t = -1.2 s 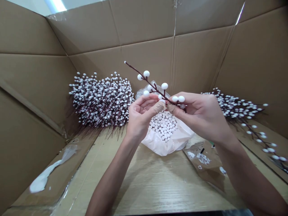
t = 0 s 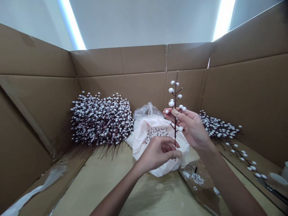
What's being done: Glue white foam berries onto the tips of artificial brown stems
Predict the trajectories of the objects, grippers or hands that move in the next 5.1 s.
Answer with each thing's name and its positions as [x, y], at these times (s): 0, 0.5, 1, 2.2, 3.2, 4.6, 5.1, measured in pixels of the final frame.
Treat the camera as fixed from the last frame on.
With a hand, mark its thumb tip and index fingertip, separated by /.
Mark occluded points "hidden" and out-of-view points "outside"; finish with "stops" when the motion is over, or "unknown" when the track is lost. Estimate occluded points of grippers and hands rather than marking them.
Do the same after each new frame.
brown stem with white berries: [175, 114] [181, 114] [181, 118] [186, 118] [175, 127] [170, 127] [170, 128]
left hand: [184, 156]/[181, 153] [181, 156]/[181, 156] [184, 155]/[185, 156] [170, 147]/[173, 149] [153, 121]/[151, 118] [158, 124]/[153, 121] [159, 124]/[155, 120]
right hand: [173, 111]/[172, 110] [190, 103]/[183, 103] [181, 107]/[179, 108] [183, 109]/[180, 112] [169, 120]/[166, 116] [165, 127]/[162, 125] [164, 127]/[161, 125]

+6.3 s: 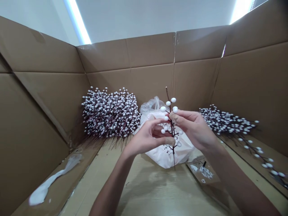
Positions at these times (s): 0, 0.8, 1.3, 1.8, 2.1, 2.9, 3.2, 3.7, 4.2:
brown stem with white berries: [172, 127] [182, 130] [194, 127] [201, 128] [202, 128] [197, 141] [197, 136] stops
white foam berry: [163, 109] [173, 118] [185, 118] [190, 119] [191, 120] [185, 134] hidden hidden hidden
white foam berry: hidden hidden hidden hidden hidden [162, 122] [164, 120] [169, 121] [169, 122]
left hand: [176, 143]/[175, 122] [189, 144]/[184, 142] [165, 137]/[167, 130] unknown
right hand: [171, 117]/[167, 116] [181, 111]/[179, 113] [193, 109]/[192, 112] [197, 110]/[197, 114] [197, 109]/[197, 115] [186, 123]/[188, 133] [182, 136]/[187, 141] [185, 137]/[187, 141] [183, 137]/[185, 140]

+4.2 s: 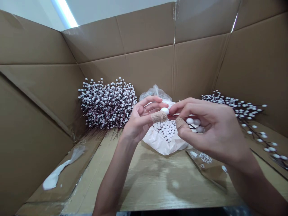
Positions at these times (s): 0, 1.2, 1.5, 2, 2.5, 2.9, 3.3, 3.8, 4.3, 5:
brown stem with white berries: [194, 125] [194, 123] [193, 123] [194, 136] [190, 141] [181, 148] [179, 140] [184, 128] [176, 132] [135, 87]
white foam berry: [164, 111] [165, 112] [165, 113] [164, 109] [163, 110] [155, 112] [155, 113] [155, 113] [161, 78] [109, 17]
left hand: [165, 117]/[160, 103] [170, 118]/[161, 105] [170, 119]/[161, 105] [167, 114]/[158, 102] [166, 117]/[151, 100] [160, 120]/[142, 103] [161, 121]/[144, 104] [161, 121]/[146, 105] [144, 133]/[142, 89] [152, 131]/[150, 134]
right hand: [180, 126]/[181, 130] [179, 122]/[177, 130] [178, 122]/[176, 131] [174, 120]/[171, 125] [178, 123]/[175, 125] [172, 122]/[168, 134] [167, 125]/[162, 132] [167, 125]/[160, 130] [167, 91]/[162, 103] [147, 42]/[146, 53]

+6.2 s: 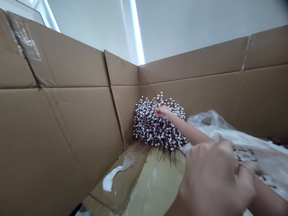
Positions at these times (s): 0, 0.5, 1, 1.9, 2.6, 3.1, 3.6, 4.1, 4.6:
right hand: [155, 107]/[154, 108] [151, 109]/[151, 111] [165, 105]/[168, 109] outside outside outside outside outside outside

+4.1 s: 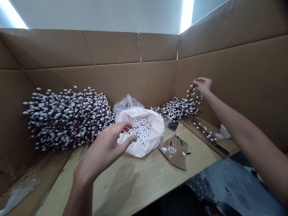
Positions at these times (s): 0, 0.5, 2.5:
bare brown branched stem: [193, 89] [185, 99] [138, 132]
left hand: [135, 137]/[133, 132] [135, 137]/[134, 131] [146, 152]/[145, 152]
right hand: [193, 82]/[195, 81] [182, 94]/[184, 94] [176, 111]/[175, 110]

